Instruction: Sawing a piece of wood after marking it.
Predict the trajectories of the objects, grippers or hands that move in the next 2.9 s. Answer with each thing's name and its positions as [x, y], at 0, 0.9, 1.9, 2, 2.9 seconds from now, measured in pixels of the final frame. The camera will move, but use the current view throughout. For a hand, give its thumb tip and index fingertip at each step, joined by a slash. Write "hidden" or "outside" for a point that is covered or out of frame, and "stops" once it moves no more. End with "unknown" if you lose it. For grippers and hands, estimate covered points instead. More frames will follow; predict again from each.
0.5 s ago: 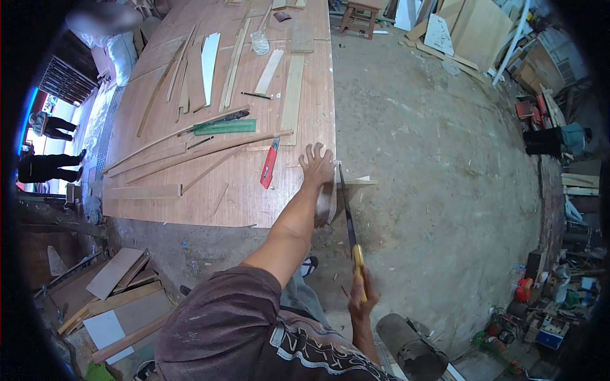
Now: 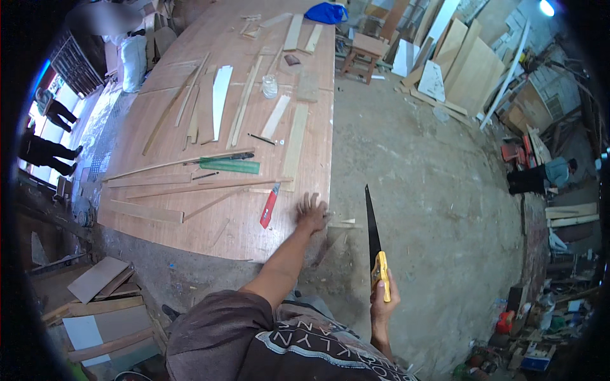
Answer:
hand saw with yellow handle: [376, 252] [341, 165] [300, 184] stops
small thin wood strip: [329, 214] hidden [269, 238] [269, 236] [287, 217]
left hand: [327, 215]/[323, 206] [279, 241]/[277, 241] [274, 233]/[274, 233] [274, 231]/[273, 232] [287, 224]/[287, 218]
right hand: [382, 282]/[388, 271] [336, 196]/[334, 183] [306, 204]/[302, 186] [308, 196]/[306, 176] [296, 216]/[294, 210]

